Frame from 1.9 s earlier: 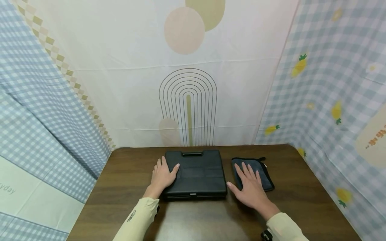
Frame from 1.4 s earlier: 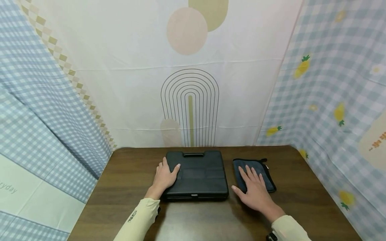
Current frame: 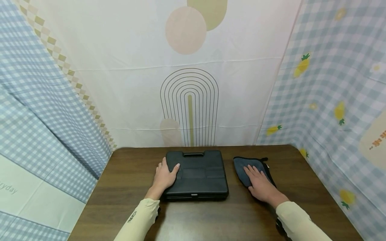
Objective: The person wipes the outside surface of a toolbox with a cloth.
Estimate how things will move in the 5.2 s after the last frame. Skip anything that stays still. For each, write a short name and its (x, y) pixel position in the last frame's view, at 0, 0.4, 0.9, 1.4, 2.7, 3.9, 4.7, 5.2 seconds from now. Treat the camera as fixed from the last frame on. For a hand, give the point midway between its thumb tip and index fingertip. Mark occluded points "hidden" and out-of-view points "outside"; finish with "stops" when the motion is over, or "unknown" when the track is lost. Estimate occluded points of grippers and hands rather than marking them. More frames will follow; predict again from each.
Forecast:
gray-blue cloth with black trim: (254, 173) (253, 172) (243, 161) (231, 157) (208, 159) (207, 155) (215, 155) (217, 155)
right hand: (247, 177) (246, 175) (244, 157) (234, 152) (196, 159) (196, 149) (207, 146) (213, 145)

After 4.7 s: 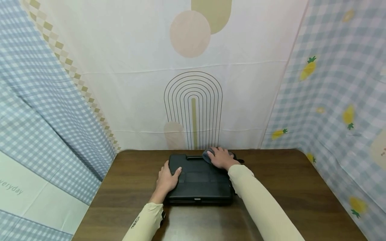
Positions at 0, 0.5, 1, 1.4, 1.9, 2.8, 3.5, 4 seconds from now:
gray-blue cloth with black trim: (218, 159) (221, 159) (222, 159) (223, 162) (225, 171) (225, 183) (212, 175) (209, 171)
right hand: (211, 149) (217, 148) (220, 149) (224, 154) (226, 165) (214, 184) (198, 175) (196, 171)

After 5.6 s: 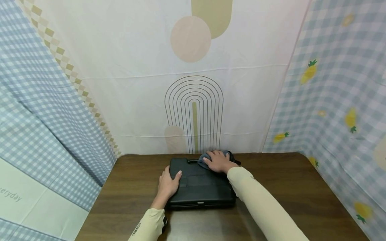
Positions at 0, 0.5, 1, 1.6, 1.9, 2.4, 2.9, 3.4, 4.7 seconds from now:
gray-blue cloth with black trim: (215, 161) (217, 161) (221, 162) (221, 162) (223, 164) (227, 175) (233, 198) (234, 201) (220, 193)
right hand: (206, 154) (212, 153) (219, 152) (220, 152) (222, 153) (228, 166) (232, 187) (231, 192) (207, 198)

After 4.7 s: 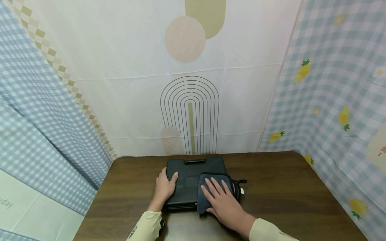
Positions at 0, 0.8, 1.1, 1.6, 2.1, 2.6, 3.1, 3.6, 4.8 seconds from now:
gray-blue cloth with black trim: (217, 193) (214, 192) (212, 190) (207, 174) (209, 170) (211, 166) (217, 166) (217, 165) (222, 189)
right hand: (204, 199) (201, 195) (198, 189) (196, 170) unknown

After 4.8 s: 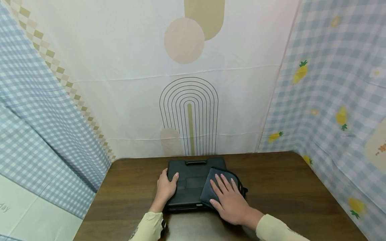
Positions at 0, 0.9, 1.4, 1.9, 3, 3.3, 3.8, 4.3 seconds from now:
gray-blue cloth with black trim: (221, 189) (213, 177) (210, 171) (209, 165) (214, 165) (217, 165) stops

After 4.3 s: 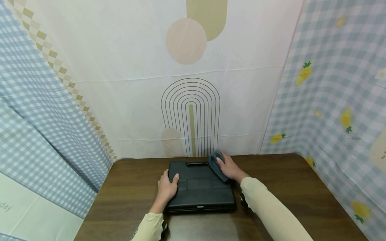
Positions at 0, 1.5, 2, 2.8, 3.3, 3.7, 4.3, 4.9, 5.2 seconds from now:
gray-blue cloth with black trim: (221, 167) (230, 201) (230, 198) (223, 194) (221, 195) (218, 190) (218, 179) (199, 180) (197, 179)
left hand: (174, 171) (175, 170) (174, 171) (175, 170) (174, 170) (174, 171) (176, 168) (197, 168) (197, 168)
right hand: (220, 154) (228, 191) (224, 195) (213, 200) (211, 201) (213, 184) (217, 168) (192, 182) (191, 185)

